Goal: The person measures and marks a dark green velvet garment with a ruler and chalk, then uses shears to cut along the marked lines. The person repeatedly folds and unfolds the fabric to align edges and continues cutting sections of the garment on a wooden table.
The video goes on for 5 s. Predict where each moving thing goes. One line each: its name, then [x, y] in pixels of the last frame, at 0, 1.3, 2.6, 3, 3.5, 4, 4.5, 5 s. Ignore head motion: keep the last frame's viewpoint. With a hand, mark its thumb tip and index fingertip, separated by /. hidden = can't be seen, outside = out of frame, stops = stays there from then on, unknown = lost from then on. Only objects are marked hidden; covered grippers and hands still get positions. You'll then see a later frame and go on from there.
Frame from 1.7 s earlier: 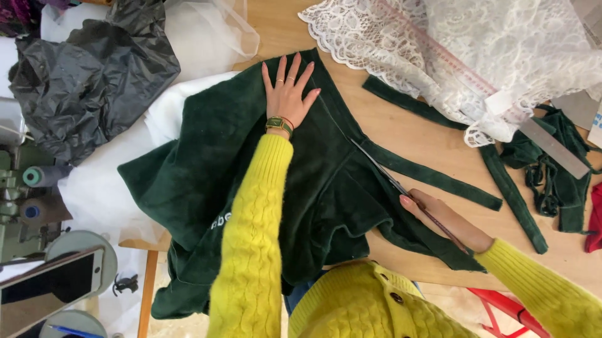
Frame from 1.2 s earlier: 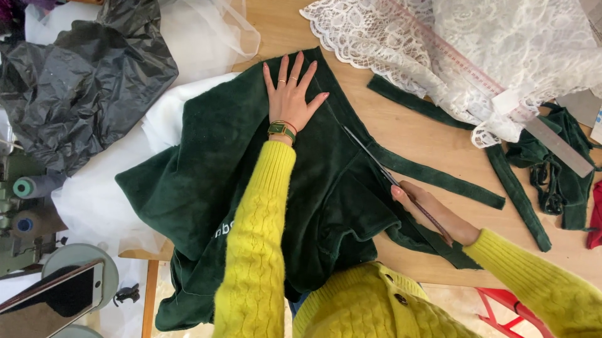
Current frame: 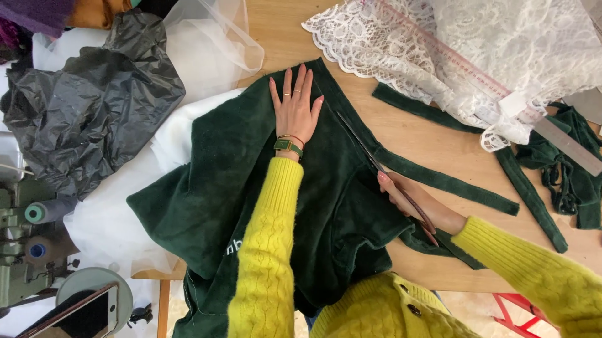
dark green velvet garment: [309, 192] [309, 192] [309, 192] [309, 192] [309, 192] [291, 199] [308, 200] [300, 198]
shears with brown handles: [384, 172] [357, 138] [347, 125] [356, 124] [511, 161] [544, 172] stops
long green velvet strip: [397, 163] [397, 163] [397, 163] [408, 148] [452, 128] [457, 135] stops
left hand: [322, 96]/[311, 70] [314, 92]/[306, 69] [314, 91]/[303, 70] [318, 92]/[304, 69] [332, 107]/[315, 78] [431, 277]/[443, 228] [435, 275]/[432, 244] [364, 178]/[362, 182]
right hand: [380, 171]/[383, 194] [349, 136]/[355, 157] [334, 121]/[347, 142] [347, 128]/[360, 136] [501, 169]/[509, 145] [474, 276]/[476, 243] [537, 229]/[539, 216] [421, 208]/[423, 187]

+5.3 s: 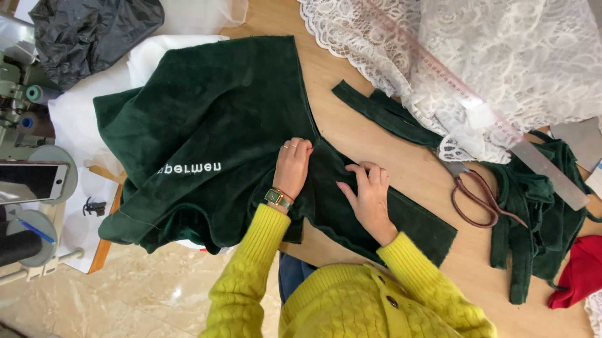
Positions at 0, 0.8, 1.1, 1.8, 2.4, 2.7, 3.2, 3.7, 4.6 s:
long clear ruler: [470, 98] [470, 98] [470, 98] [470, 98] [470, 98] [474, 105] [409, 198] [314, 171] [318, 156]
white square tailor's chalk: [480, 115] [480, 115] [480, 115] [480, 115] [480, 115] [480, 115] [478, 201] [505, 235] [469, 234]
left hand: [312, 149]/[309, 150] [315, 139]/[311, 137] [314, 140]/[311, 136] [313, 138]/[310, 140] [315, 143]/[312, 143] [357, 206]/[344, 180] [361, 208]/[347, 173] [308, 165]/[300, 162] [321, 156]/[313, 153]
right hand: [340, 183]/[349, 169] [416, 235]/[426, 232] [430, 250]/[436, 250] [408, 246]/[419, 222] [473, 177]/[479, 168] [471, 120]/[499, 113] [471, 204]/[481, 203] [502, 238]/[509, 236] [471, 237]/[470, 233]

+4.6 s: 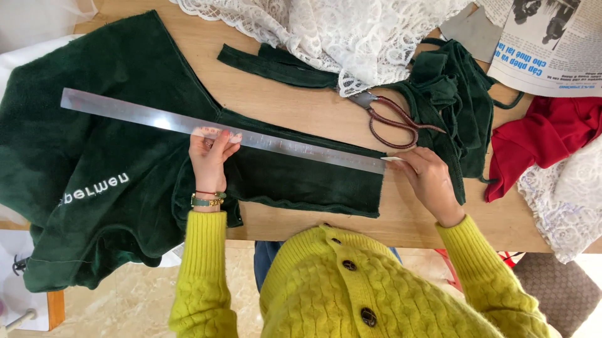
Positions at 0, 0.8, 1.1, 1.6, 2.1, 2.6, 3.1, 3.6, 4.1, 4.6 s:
long clear ruler: [230, 133] [226, 133] [238, 135] [241, 135] [239, 135] [250, 140] [254, 140] [201, 127] [204, 126] [174, 117]
white square tailor's chalk: [392, 160] [371, 155] [344, 147] [394, 153] [373, 155] [323, 144] [253, 106] [279, 138] [228, 126] [217, 101]
left hand: [226, 131]/[217, 131] [227, 130]/[221, 134] [228, 130]/[223, 133] [230, 131]/[223, 132] [231, 131]/[224, 132] [231, 133]/[225, 137] [230, 132]/[226, 136] [175, 117]/[170, 118] [183, 114]/[180, 117] [158, 105]/[158, 106]
right hand: [395, 162]/[393, 159] [374, 157]/[372, 155] [341, 149]/[341, 148] [391, 154]/[394, 154] [376, 159]/[375, 157] [321, 145]/[324, 149] [254, 112]/[257, 116] [282, 138]/[284, 140] [230, 127]/[231, 130] [214, 105]/[223, 111]

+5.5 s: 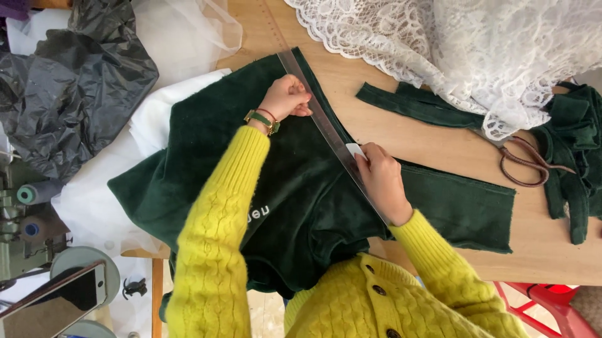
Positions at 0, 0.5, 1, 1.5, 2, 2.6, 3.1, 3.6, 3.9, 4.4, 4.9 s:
dark green velvet garment: [287, 174] [287, 174] [287, 174] [287, 174] [287, 174] [287, 174] [287, 174] [280, 171] [278, 174] [279, 172] [271, 162]
long clear ruler: [320, 117] [318, 110] [325, 123] [322, 117] [321, 115] [322, 116] [368, 124] [426, 66] stops
white square tailor's chalk: [356, 150] [346, 135] [323, 78] [334, 110] [322, 86] [318, 25] [325, 48] stops
left hand: [311, 96]/[306, 91] [313, 97]/[307, 94] [314, 95]/[311, 94] [310, 88]/[307, 90] [309, 85]/[311, 92] [307, 83]/[304, 88] [311, 89]/[310, 92] [285, 96]/[275, 71] [284, 94]/[272, 72] [284, 80]/[283, 72] [352, 157]/[345, 148]
right hand: [358, 156]/[359, 156] [347, 139]/[349, 131] [323, 82]/[327, 78] [333, 114]/[330, 97] [320, 88]/[317, 71] [319, 23]/[317, 10] [380, 139]/[384, 131] [354, 158]/[369, 148] [355, 158]/[364, 156] [354, 147]/[364, 146] [355, 157]/[365, 151]

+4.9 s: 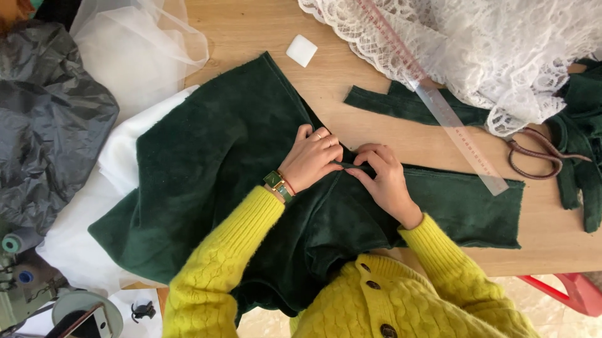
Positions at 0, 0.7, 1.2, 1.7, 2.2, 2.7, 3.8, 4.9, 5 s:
dark green velvet garment: [259, 178] [249, 180] [249, 183] [248, 181] [262, 192] [265, 188] [274, 191] [285, 190] [285, 189]
left hand: [343, 168]/[335, 159] [338, 174]/[339, 168] [342, 172]/[336, 176] [338, 163]/[352, 142] [270, 94]/[244, 66] [270, 71]/[257, 56] [329, 147]/[337, 133] [308, 98]/[283, 70] [306, 95]/[282, 64]
right hand: [345, 170]/[356, 163] [354, 177]/[357, 175] [353, 176]/[357, 174] [346, 166]/[350, 159] [351, 165]/[355, 161] [353, 165]/[355, 161] [352, 164]/[357, 160] [356, 160]/[342, 152] [357, 161]/[341, 152]

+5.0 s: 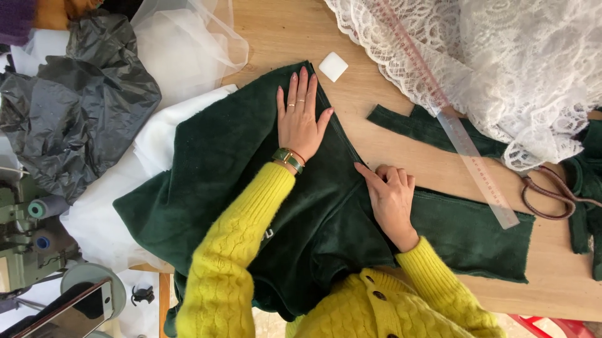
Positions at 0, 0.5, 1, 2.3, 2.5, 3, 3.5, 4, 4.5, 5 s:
dark green velvet garment: [299, 192] [284, 190] [283, 186] [276, 186] [278, 186] [279, 183] [279, 181] [280, 182] [278, 184] [279, 187]
left hand: [331, 107]/[313, 76] [307, 78]/[298, 46] [271, 109]/[260, 92] [348, 200]/[352, 173] [352, 198]/[356, 172] [354, 196]/[359, 179] [355, 197]/[361, 179] [355, 196]/[360, 178] [352, 195]/[361, 174] [357, 193]/[362, 174]
right hand: [372, 175]/[357, 165] [368, 175]/[360, 164] [370, 174]/[360, 166] [365, 175]/[378, 174] [366, 178]/[377, 176] [366, 184]/[368, 187] [368, 183]/[369, 184] [369, 177]/[370, 176] [371, 176]/[375, 175] [371, 173]/[374, 172]

